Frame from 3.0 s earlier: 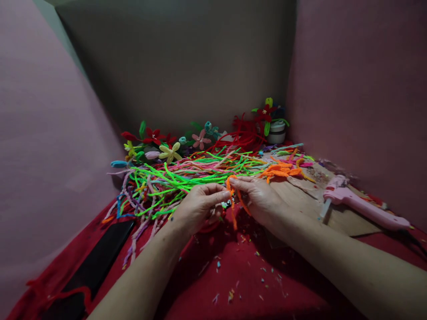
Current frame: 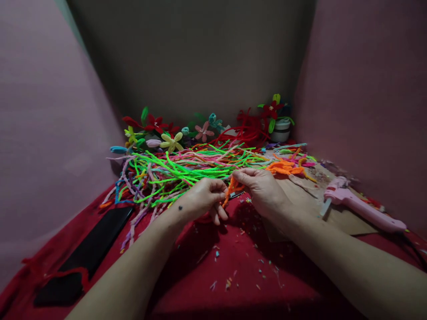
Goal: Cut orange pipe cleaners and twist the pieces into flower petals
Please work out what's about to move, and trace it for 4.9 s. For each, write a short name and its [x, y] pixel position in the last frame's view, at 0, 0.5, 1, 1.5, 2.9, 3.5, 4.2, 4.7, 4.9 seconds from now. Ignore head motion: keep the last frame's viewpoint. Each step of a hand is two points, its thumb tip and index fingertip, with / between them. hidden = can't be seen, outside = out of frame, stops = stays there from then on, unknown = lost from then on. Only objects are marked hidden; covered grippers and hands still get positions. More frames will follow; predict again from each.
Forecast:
orange pipe cleaner petal: [232, 185] [233, 191] [235, 186] [232, 184] [228, 179] [224, 182] [225, 188] [224, 190] [224, 191]
left hand: [236, 197]/[230, 198] [226, 201]/[226, 204] [235, 193]/[233, 200] [238, 196]/[231, 199] [233, 183]/[231, 179] [228, 179]/[223, 186] [225, 184]/[226, 185] stops
right hand: [233, 173]/[234, 180] [230, 174]/[237, 184] [232, 172]/[234, 179] [232, 172]/[233, 181] [232, 188]/[228, 197] [223, 188]/[224, 194] [223, 194]/[227, 201] [225, 196]/[226, 204] [224, 196]/[226, 205]

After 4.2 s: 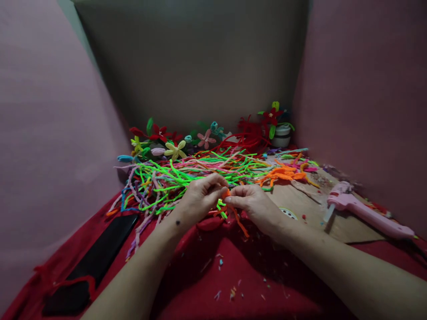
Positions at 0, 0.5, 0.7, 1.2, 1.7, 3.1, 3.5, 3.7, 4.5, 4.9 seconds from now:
orange pipe cleaner petal: [228, 195] [226, 197] [227, 198] [226, 189] [226, 191] [225, 198] [233, 184] [233, 182] [238, 184] [237, 185]
right hand: [226, 201]/[230, 208] [228, 202]/[229, 211] [227, 203]/[229, 212] [229, 195]/[232, 195] [229, 196]/[233, 194] [224, 203]/[230, 206] [231, 193]/[234, 194] [233, 191]/[235, 191] [237, 193]/[239, 191] [235, 196]/[236, 193]

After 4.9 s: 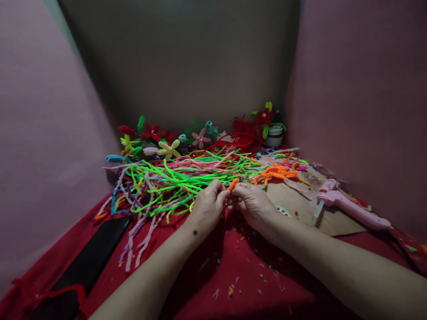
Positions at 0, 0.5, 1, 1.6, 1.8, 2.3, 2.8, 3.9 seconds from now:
right hand: [231, 196]/[232, 193] [233, 195]/[235, 194] [232, 195]/[234, 194] [234, 196]/[235, 197] [232, 195]/[230, 194] [229, 191]/[228, 192] [230, 192]/[228, 194] [231, 182]/[232, 190]

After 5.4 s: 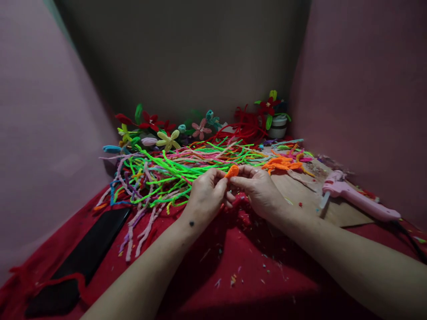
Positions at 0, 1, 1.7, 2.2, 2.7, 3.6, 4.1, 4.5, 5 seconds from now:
orange pipe cleaner petal: [232, 172] [231, 173] [232, 177] [234, 177] [230, 184] [227, 181] [227, 182] [231, 180] [233, 176]
left hand: [228, 182]/[229, 180] [236, 181]/[228, 181] [237, 185]/[229, 188] [239, 187]/[234, 189] [238, 192]/[230, 197] [230, 189]/[224, 194] [232, 189]/[226, 196] [234, 194]/[230, 196] [224, 187]/[228, 192]
right hand: [230, 179]/[233, 177] [233, 178]/[238, 169] [234, 171]/[234, 173] [235, 171]/[238, 176] [232, 174]/[237, 181] [232, 172]/[230, 173] [231, 174]/[229, 178] [232, 172]/[235, 178] [229, 182]/[231, 183]

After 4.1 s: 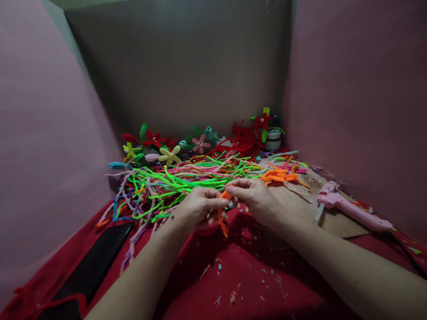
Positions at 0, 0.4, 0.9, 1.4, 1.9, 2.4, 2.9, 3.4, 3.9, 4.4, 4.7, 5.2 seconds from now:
orange pipe cleaner petal: [225, 196] [228, 194] [231, 190] [233, 185] [230, 183] [232, 185] [231, 185] [231, 187] [233, 187] [237, 185] [233, 186] [231, 191]
left hand: [230, 203]/[224, 210] [232, 207]/[228, 209] [223, 201]/[227, 205] [228, 194]/[224, 197] [231, 194]/[228, 195] [231, 193]/[230, 197] [229, 191]/[225, 198] [228, 192]/[224, 195] [229, 193]/[226, 198] [231, 198]/[232, 205] [226, 190]/[230, 196] [233, 196]/[230, 207]
right hand: [228, 188]/[227, 192] [230, 186]/[233, 192] [227, 196]/[229, 197] [230, 190]/[237, 186] [230, 192]/[232, 192] [233, 194]/[234, 196] [230, 195]/[230, 196] [228, 195]/[227, 195] [228, 191]/[229, 195] [230, 188]/[234, 194] [230, 187]/[233, 193] [232, 181]/[232, 198]

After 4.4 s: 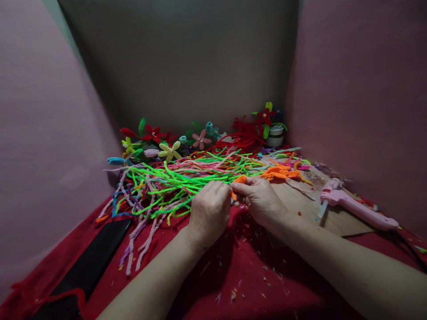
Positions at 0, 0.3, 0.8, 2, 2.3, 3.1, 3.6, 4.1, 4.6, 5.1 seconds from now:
orange pipe cleaner petal: [239, 181] [234, 183] [232, 187] [232, 186] [234, 182] [236, 180] [233, 183] [233, 179] [234, 185] [236, 187]
left hand: [232, 195]/[233, 202] [228, 186]/[231, 192] [234, 193]/[231, 204] [234, 194]/[236, 202] [231, 193]/[235, 193] [230, 184]/[229, 190] [233, 188]/[229, 196] [230, 186]/[229, 194] [229, 186]/[223, 193] [229, 197]/[231, 204]
right hand: [231, 185]/[235, 190] [231, 184]/[234, 190] [234, 177]/[233, 194] [232, 182]/[234, 192] [234, 179]/[235, 188] [232, 182]/[234, 187] [238, 174]/[238, 188] [232, 183]/[232, 188] [228, 194]/[232, 197] [231, 196]/[240, 196]

